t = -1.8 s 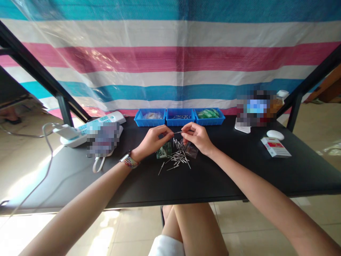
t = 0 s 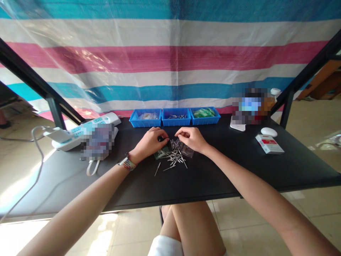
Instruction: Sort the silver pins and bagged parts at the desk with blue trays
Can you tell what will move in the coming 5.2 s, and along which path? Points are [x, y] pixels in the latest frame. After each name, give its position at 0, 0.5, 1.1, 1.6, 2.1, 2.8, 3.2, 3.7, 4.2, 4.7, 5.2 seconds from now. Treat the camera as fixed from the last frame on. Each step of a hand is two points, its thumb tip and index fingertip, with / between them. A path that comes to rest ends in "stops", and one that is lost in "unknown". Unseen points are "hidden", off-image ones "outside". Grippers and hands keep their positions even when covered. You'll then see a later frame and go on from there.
left hand: [168, 139]/[168, 140] [169, 136]/[170, 134] [172, 135]/[170, 133] [171, 132]/[167, 138] [168, 133]/[168, 136] [169, 142]/[173, 141] [170, 142]/[171, 141] [169, 138]/[170, 134] [172, 135]/[170, 134] stops
right hand: [179, 137]/[176, 139] [176, 137]/[174, 135] [175, 133]/[179, 136] [175, 136]/[178, 134] [187, 119]/[184, 114] [181, 133]/[178, 134] [180, 134]/[177, 137] [175, 139]/[174, 139] [174, 135]/[176, 138] [174, 134]/[175, 133] [175, 132]/[177, 134]

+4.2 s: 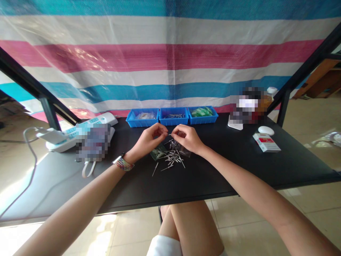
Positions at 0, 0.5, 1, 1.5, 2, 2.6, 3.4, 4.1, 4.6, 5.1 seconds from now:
silver pin: [170, 134] [169, 131] [170, 132] [170, 132] [175, 116] hidden hidden hidden hidden hidden
silver pin: hidden hidden hidden hidden hidden [170, 134] [169, 132] [172, 127] hidden hidden
left hand: [169, 135]/[167, 133] [167, 132]/[165, 135] [168, 134]/[164, 136] [167, 131]/[164, 140] [167, 138]/[167, 139] [166, 136]/[166, 137] [167, 133]/[166, 136] [165, 131]/[165, 138] [170, 144]/[174, 142] [167, 144]/[172, 142]
right hand: [171, 135]/[174, 138] [171, 134]/[173, 132] [172, 132]/[175, 134] [172, 133]/[175, 132] [179, 121]/[178, 118] [174, 135]/[171, 134] [172, 131]/[173, 133] [175, 127]/[178, 128] [184, 125]/[181, 127] [178, 134]/[174, 136]

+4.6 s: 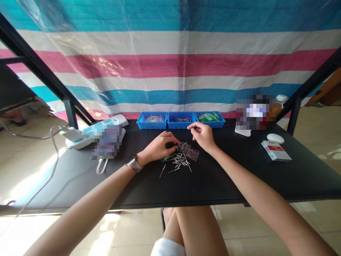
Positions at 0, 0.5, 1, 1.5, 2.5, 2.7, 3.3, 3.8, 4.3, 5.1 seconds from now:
left hand: [178, 147]/[181, 145] [175, 147]/[179, 145] [174, 140]/[177, 135] [177, 135]/[172, 131] [177, 137]/[177, 138] [175, 135]/[173, 138] [176, 135]/[173, 135] [176, 134]/[173, 141] [176, 143]/[175, 144] [176, 144]/[177, 146]
right hand: [192, 129]/[189, 130] [186, 137]/[182, 139] [183, 139]/[179, 139] [177, 140]/[177, 141] [177, 137]/[181, 137] [178, 137]/[181, 135] [181, 132]/[183, 136] [181, 136]/[184, 135] [195, 122]/[193, 117] [185, 140]/[184, 140]

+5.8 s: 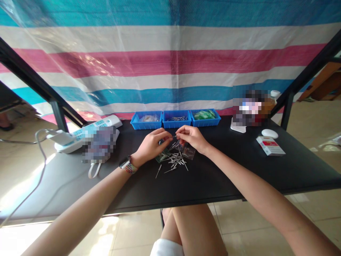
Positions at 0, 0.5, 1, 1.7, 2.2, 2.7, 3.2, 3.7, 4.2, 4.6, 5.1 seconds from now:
left hand: [172, 140]/[172, 141] [170, 138]/[169, 137] [171, 136]/[169, 141] [172, 147]/[172, 146] [173, 147]/[172, 146] [172, 139]/[171, 138] [170, 135]/[166, 141] [169, 134]/[166, 139] [168, 133]/[166, 139] [168, 143]/[170, 143] [166, 143]/[167, 142]
right hand: [176, 135]/[177, 134] [176, 132]/[177, 135] [177, 135]/[179, 133] [181, 131]/[179, 130] [177, 144]/[176, 146] [175, 138]/[176, 137] [174, 137]/[177, 135] [175, 133]/[179, 133] [176, 134]/[180, 133] [189, 123]/[187, 120] [177, 144]/[173, 145]

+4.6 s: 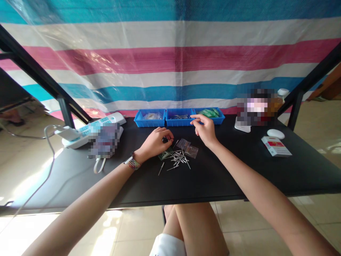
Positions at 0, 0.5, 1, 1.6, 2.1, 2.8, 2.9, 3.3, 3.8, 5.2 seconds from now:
silver pin: hidden hidden hidden [176, 132] [177, 131] [177, 132] [177, 132] [182, 126] hidden hidden
small clear bag of parts: [183, 144] [183, 144] [183, 144] [183, 144] [183, 144] [183, 144] [183, 144] [183, 144] [183, 144] [174, 133]
left hand: [171, 141]/[173, 141] [169, 140]/[170, 140] [172, 138]/[174, 137] [172, 133]/[170, 136] [172, 134]/[171, 134] [172, 133]/[171, 138] [172, 133]/[170, 138] [168, 128]/[168, 135] [166, 131]/[174, 126] [169, 134]/[177, 128]
right hand: [193, 122]/[190, 118] [180, 142]/[176, 143] [178, 137]/[176, 139] [178, 132]/[180, 132] [179, 130]/[180, 132] [179, 133]/[182, 132] [179, 133]/[183, 132] [184, 126]/[187, 126] [186, 133]/[184, 133] [178, 133]/[179, 127]

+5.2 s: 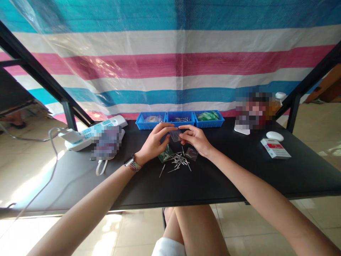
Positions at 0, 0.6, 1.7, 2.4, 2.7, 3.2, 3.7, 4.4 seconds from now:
small clear bag of parts: [175, 135] [158, 119] [153, 118] stops
small green bag of parts: [165, 154] [165, 154] [168, 146] [174, 138] [175, 136] [173, 136] [213, 111] [205, 116]
left hand: [170, 136]/[177, 130] [160, 122]/[158, 117] [161, 128]/[164, 123] [173, 135]/[168, 141] [168, 132]/[173, 123] [174, 138]/[174, 140] [172, 136]/[173, 136] [176, 148]/[181, 143]
right hand: [179, 136]/[179, 129] [182, 133]/[181, 133] [172, 146]/[167, 148] [178, 136]/[178, 137] [179, 134]/[180, 129] [177, 137]/[176, 135] [216, 112]/[212, 108] [199, 125]/[196, 121]

